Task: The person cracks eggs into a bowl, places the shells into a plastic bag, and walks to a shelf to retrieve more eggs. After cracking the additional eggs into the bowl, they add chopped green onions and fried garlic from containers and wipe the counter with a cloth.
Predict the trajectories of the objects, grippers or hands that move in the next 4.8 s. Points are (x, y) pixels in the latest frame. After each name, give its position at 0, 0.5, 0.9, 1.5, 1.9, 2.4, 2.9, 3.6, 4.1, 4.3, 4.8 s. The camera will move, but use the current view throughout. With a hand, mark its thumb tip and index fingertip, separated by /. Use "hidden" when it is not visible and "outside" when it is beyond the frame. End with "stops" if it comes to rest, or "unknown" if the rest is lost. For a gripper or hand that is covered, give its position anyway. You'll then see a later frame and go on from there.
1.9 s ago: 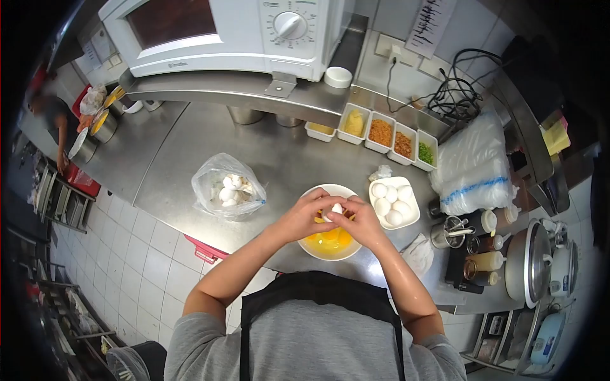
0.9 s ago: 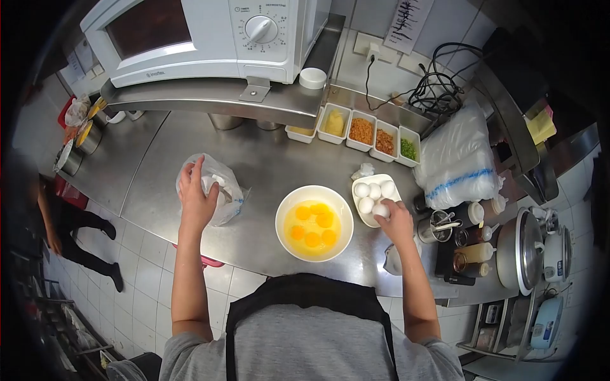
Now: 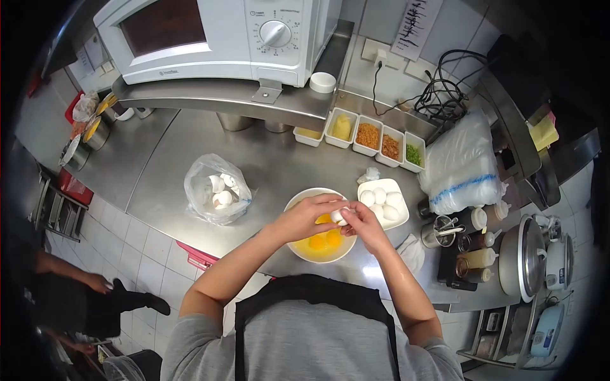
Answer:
white egg: (339, 216) (328, 214) (324, 222) (210, 186) hidden hidden hidden hidden hidden hidden hidden
white egg: (391, 213) (391, 213) (391, 213) (389, 210) (360, 224) (345, 210) (327, 208) (230, 182) hidden hidden hidden
white egg: (395, 199) (395, 199) (395, 199) (395, 199) (395, 199) (395, 199) (395, 199) (390, 208) (389, 208) (366, 218) (339, 205)
left hand: (332, 227)/(349, 204) (316, 224)/(333, 208) (322, 234)/(336, 208) (218, 195)/(208, 174) (232, 188)/(219, 160) (329, 228)/(347, 200) (310, 220)/(329, 204) (238, 191)/(233, 172) (222, 186)/(211, 164) (250, 184)/(246, 162) (328, 220)/(343, 194)
right hand: (342, 211)/(342, 209) (334, 221)/(332, 205) (323, 219)/(335, 211) (386, 220)/(391, 205) (358, 232)/(363, 216) (343, 213)/(345, 199) (333, 214)/(331, 195) (389, 217)/(388, 205) (379, 215)/(389, 201) (359, 225)/(363, 211) (349, 190)/(338, 202)

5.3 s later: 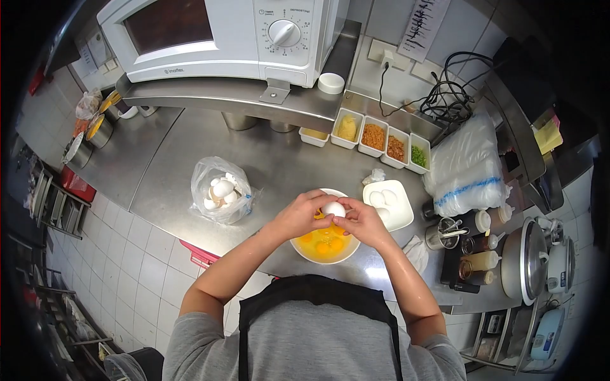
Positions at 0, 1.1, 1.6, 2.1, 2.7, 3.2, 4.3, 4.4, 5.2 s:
white egg: (333, 211) (332, 207) (233, 177) hidden hidden hidden hidden hidden hidden
white egg: (389, 197) (389, 197) (389, 197) (389, 197) (389, 197) (386, 198) (331, 226) (320, 221) (302, 211)
left hand: (332, 218)/(338, 201) (325, 224)/(336, 193) (231, 187)/(222, 167) (242, 197)/(230, 170) (256, 190)/(254, 173) (311, 202)/(316, 191) (327, 208)/(337, 212) (314, 205)/(325, 208) (293, 196)/(305, 197)
right hand: (334, 220)/(336, 202) (340, 211)/(342, 194) (387, 209)/(393, 198) (397, 258)/(404, 254) (403, 245)/(403, 239) (384, 205)/(389, 190) (432, 224)/(446, 193) (546, 222)/(539, 195) (564, 160)/(561, 161)

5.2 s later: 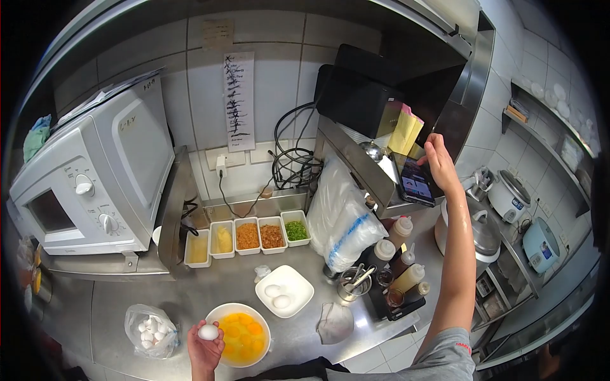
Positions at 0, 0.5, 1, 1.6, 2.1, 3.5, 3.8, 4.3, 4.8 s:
white egg: (208, 332) (212, 331) (230, 323) (253, 319) (234, 324) (211, 327) (140, 324) hidden hidden
white egg: (281, 302) (281, 302) (281, 302) (281, 302) (281, 302) (281, 302) (281, 302) (283, 300) (257, 316)
left hand: (193, 324)/(203, 322) (199, 326)/(206, 319) (233, 326)/(235, 313) (223, 334)/(220, 319) (231, 334)/(229, 313) (217, 332)/(210, 316) (150, 325)/(137, 312) (149, 324)/(134, 309) (183, 328)/(176, 314)
right hand: (427, 142)/(427, 144) (484, 175)/(462, 167) (240, 337)/(226, 315) (261, 328)/(254, 312) (242, 321)/(237, 313) (219, 326)/(218, 304) (286, 294)/(282, 284) (285, 305)/(284, 292) (260, 320)/(254, 308)

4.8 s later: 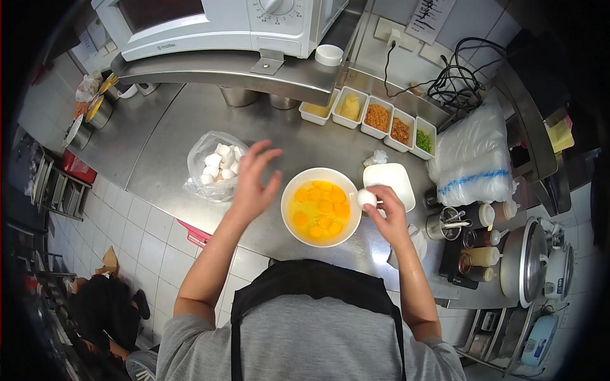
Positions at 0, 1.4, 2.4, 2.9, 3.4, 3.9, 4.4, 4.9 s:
white egg: (367, 198) (211, 153) hidden hidden hidden hidden hidden hidden
white egg: hidden (387, 199) (338, 193) (332, 190) (324, 184) (315, 188) hidden hidden
left hand: (275, 174)/(278, 153) (222, 158)/(211, 139) (332, 204)/(347, 175) (327, 202)/(339, 178) (311, 196)/(327, 177) (316, 204)/(313, 164) (218, 169)/(208, 144) (200, 194)/(192, 177)
right hand: (366, 205)/(368, 189) (393, 211)/(389, 193) (343, 177)/(333, 196) (332, 199)/(329, 187) (353, 191)/(345, 179) (324, 179)/(324, 173) (257, 147)/(255, 135) (331, 216)/(324, 209)

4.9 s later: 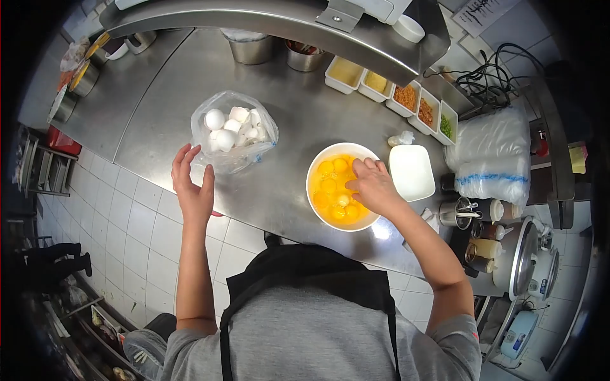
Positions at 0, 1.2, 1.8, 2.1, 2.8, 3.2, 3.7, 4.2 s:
small metal tongs: hidden hidden hidden (472, 213) (472, 213) (481, 218) (475, 209) (466, 198)
right hand: (357, 197)/(350, 189) (358, 185)/(357, 185) (384, 191)/(386, 177) (463, 208)/(465, 201) (418, 226)/(423, 230) (465, 227)/(465, 220) (473, 226)/(475, 222) (469, 219)/(470, 209)

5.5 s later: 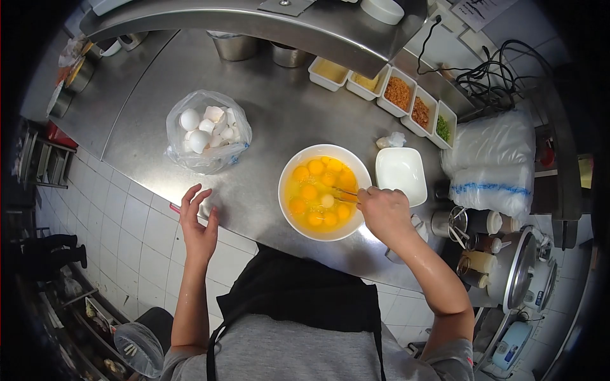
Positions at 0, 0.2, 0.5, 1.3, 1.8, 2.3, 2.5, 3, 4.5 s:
small metal tongs: (349, 195) (348, 195) (354, 192) (377, 185) (347, 191) (363, 185) (362, 188) (226, 118) (475, 250)
left hand: (213, 210)/(210, 193) (213, 211)/(210, 192) (214, 211)/(211, 193) (213, 209)/(211, 191) (210, 210)/(207, 192) (208, 207)/(205, 189) (212, 206)/(209, 188) (195, 215)/(189, 197) (262, 231)/(263, 214)
right hand: (368, 205)/(368, 204) (368, 204)/(367, 204) (373, 201)/(373, 203) (396, 199)/(398, 188) (363, 198)/(368, 197) (386, 193)/(391, 190) (385, 196)/(390, 192) (268, 130)/(276, 117) (466, 246)/(475, 246)

